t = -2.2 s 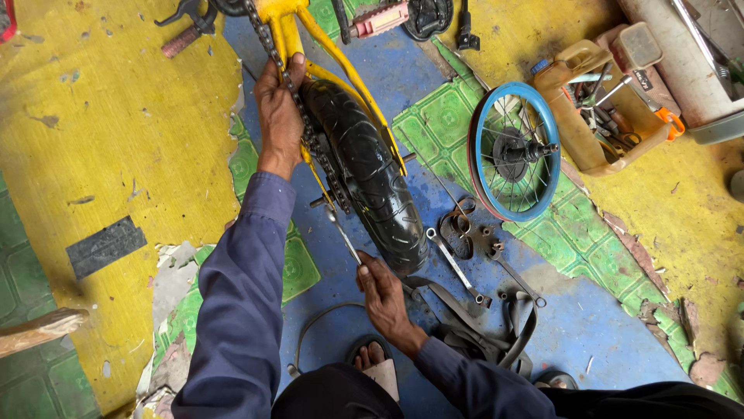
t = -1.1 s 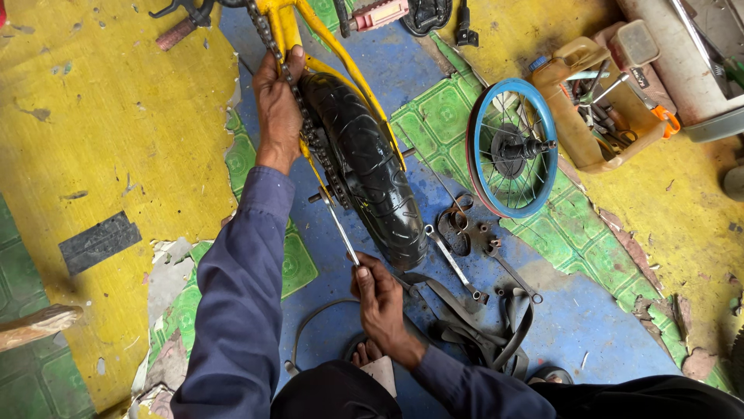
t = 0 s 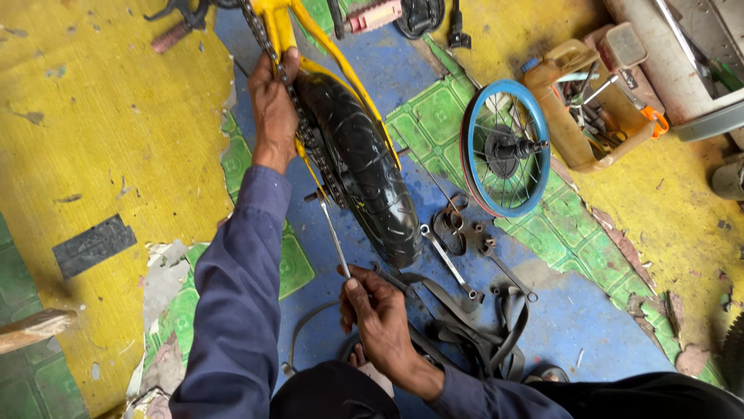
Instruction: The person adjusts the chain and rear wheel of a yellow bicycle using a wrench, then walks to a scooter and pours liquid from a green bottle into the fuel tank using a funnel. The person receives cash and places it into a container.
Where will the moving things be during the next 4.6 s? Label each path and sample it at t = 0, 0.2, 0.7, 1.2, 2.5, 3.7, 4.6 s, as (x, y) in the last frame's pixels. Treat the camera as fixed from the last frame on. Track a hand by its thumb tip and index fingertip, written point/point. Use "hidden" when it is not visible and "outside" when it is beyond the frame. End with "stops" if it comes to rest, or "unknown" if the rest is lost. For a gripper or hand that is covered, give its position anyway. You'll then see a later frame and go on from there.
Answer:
right hand: (349, 279)/(336, 268) (356, 269)/(338, 265) (363, 279)/(350, 265) (348, 251)/(337, 238) (352, 251)/(341, 243) (362, 267)/(345, 272) (355, 267)/(345, 259)

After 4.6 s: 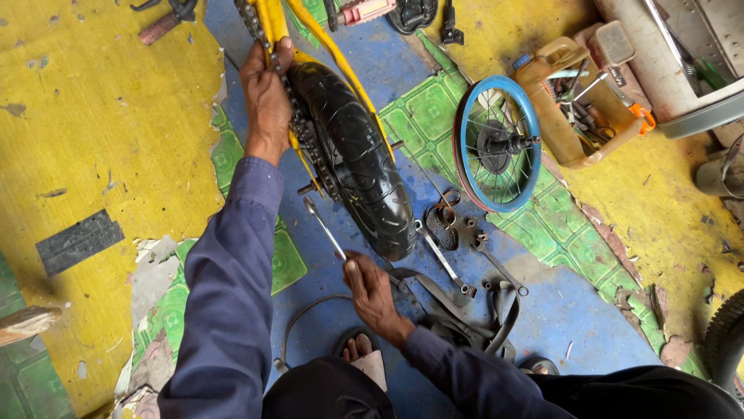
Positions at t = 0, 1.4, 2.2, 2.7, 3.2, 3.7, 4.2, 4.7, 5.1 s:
silver combination wrench: (329, 234) (333, 233) (322, 239) (403, 270) (408, 286) stops
yellow bicycle: (321, 105) (322, 109) (310, 98) (302, 75) (308, 69) (316, 72) (330, 75) (322, 84) (353, 75)
left hand: (286, 43)/(292, 38) (287, 44)/(293, 37) (274, 35)/(279, 52) (303, 133)/(281, 120) (288, 102)/(270, 97) (276, 93)/(265, 82) outside (220, 55)/(224, 59) (233, 60)/(236, 76)
right hand: (348, 262)/(338, 254) (354, 261)/(339, 267) (347, 266)/(333, 266) (412, 272)/(417, 253) (383, 261)/(393, 227) (394, 261)/(402, 233) (409, 260)/(421, 233) (426, 265)/(442, 232) (421, 270)/(441, 223)

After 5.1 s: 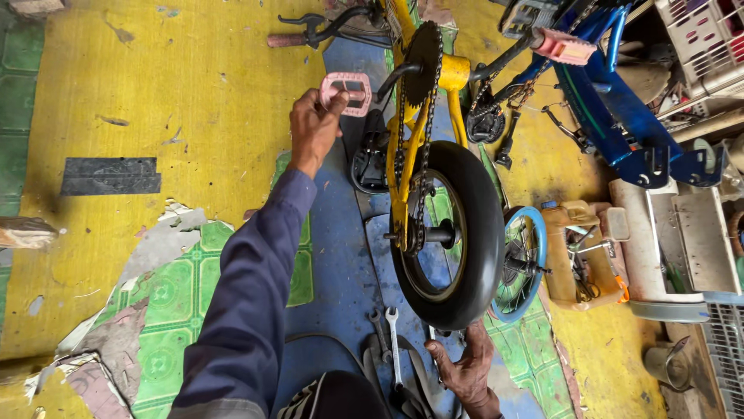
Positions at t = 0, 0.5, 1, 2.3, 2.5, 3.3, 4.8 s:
silver combination wrench: (395, 347) (395, 347) (395, 347) (376, 332) (378, 337) (392, 348) hidden
yellow bicycle: (432, 151) (431, 149) (418, 142) (386, 131) (384, 130) (395, 137) (396, 138)
left hand: (345, 95)/(337, 106) (348, 112)/(336, 121) (362, 146)/(370, 145) (355, 110)/(355, 121) (337, 104)/(349, 108) (350, 235)/(347, 218) (348, 259)/(350, 249)
right hand: (428, 341)/(460, 306) (419, 327)/(436, 319) (396, 310)/(410, 297) (376, 352)/(376, 341) (380, 342)/(381, 334) (407, 315)/(404, 310) (414, 316)/(405, 290)

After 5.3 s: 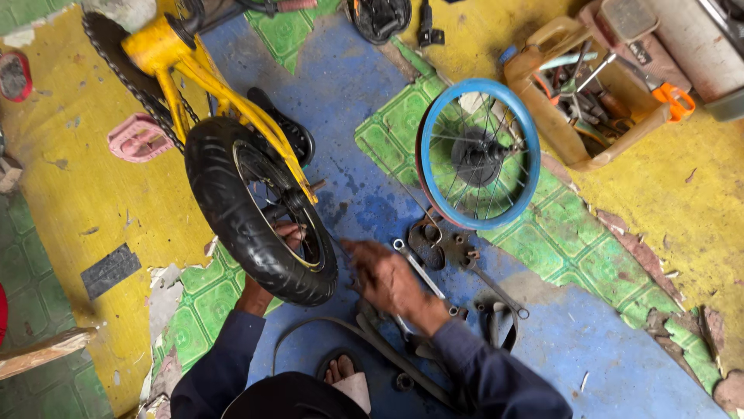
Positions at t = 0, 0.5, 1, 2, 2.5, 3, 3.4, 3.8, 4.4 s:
silver combination wrench: hidden (379, 288) (386, 303) stops
yellow bicycle: (219, 130) (239, 153) (258, 178) (261, 203) (254, 202) stops
left hand: (304, 236)/(300, 226) (283, 230)/(303, 220) (267, 213)/(303, 211) (257, 206)/(294, 199) (280, 230)/(275, 219) (233, 302)/(223, 292) (275, 312)/(261, 305) (321, 318)/(323, 314) (339, 306)/(341, 294)
right hand: (362, 270)/(347, 250) (384, 308)/(381, 301) (473, 279)/(476, 277) (466, 285)/(470, 284) (467, 335)/(474, 332) (411, 293)/(414, 286) (430, 331)/(441, 325) (412, 331)/(414, 321) (439, 284)/(449, 281)

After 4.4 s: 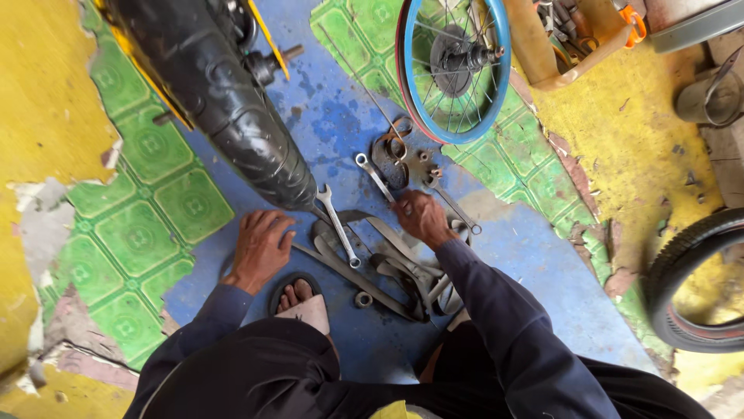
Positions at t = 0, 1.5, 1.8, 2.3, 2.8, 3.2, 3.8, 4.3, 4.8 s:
yellow bicycle: (209, 70) (163, 28) (148, 33) (165, 35) (161, 32) (167, 31) (161, 31) stops
left hand: (291, 233)/(293, 220) (307, 118)/(304, 98) (311, 122)/(309, 107) (312, 126)/(309, 119) (308, 127)/(308, 115) (310, 126)/(310, 119) (308, 124)/(309, 121) (296, 124)/(295, 112) (306, 108)/(307, 113)
right hand: (392, 208)/(402, 206) (335, 100)/(331, 88) (314, 103)/(310, 99) (318, 105)/(315, 102) (318, 111)/(323, 105) (325, 116)/(333, 106) (322, 114)/(329, 106) (309, 118)/(316, 107) (304, 124)/(307, 114)

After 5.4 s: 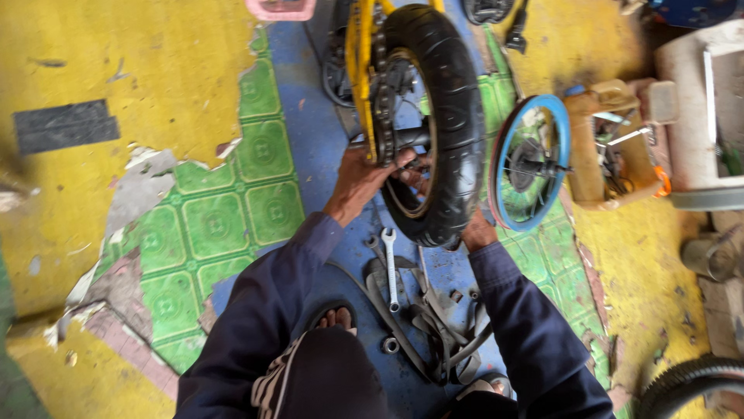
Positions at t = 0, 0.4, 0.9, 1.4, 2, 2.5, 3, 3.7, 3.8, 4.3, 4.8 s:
yellow bicycle: (409, 84) (393, 81) (381, 70) (386, 74) (387, 73) (383, 72) (382, 71) (382, 73) (381, 74) (378, 75) (358, 63)
left hand: (409, 156)/(399, 159) (393, 156)/(391, 151) (381, 156)/(374, 138) (394, 152)/(392, 150) (393, 153)/(392, 151) (389, 151)/(390, 153) (393, 150)/(392, 154) (389, 150)/(391, 152) (388, 151)/(391, 152) (382, 176)/(388, 170) (354, 156)/(364, 144)
right hand: (406, 181)/(416, 164) (396, 181)/(396, 170) (399, 186)/(399, 162) (394, 177)/(398, 165) (392, 180)/(397, 166) (383, 174)/(397, 171) (388, 185)/(387, 167) (395, 173)/(398, 165) (394, 172)/(396, 163) (393, 175)/(397, 158) (354, 234)/(360, 233)

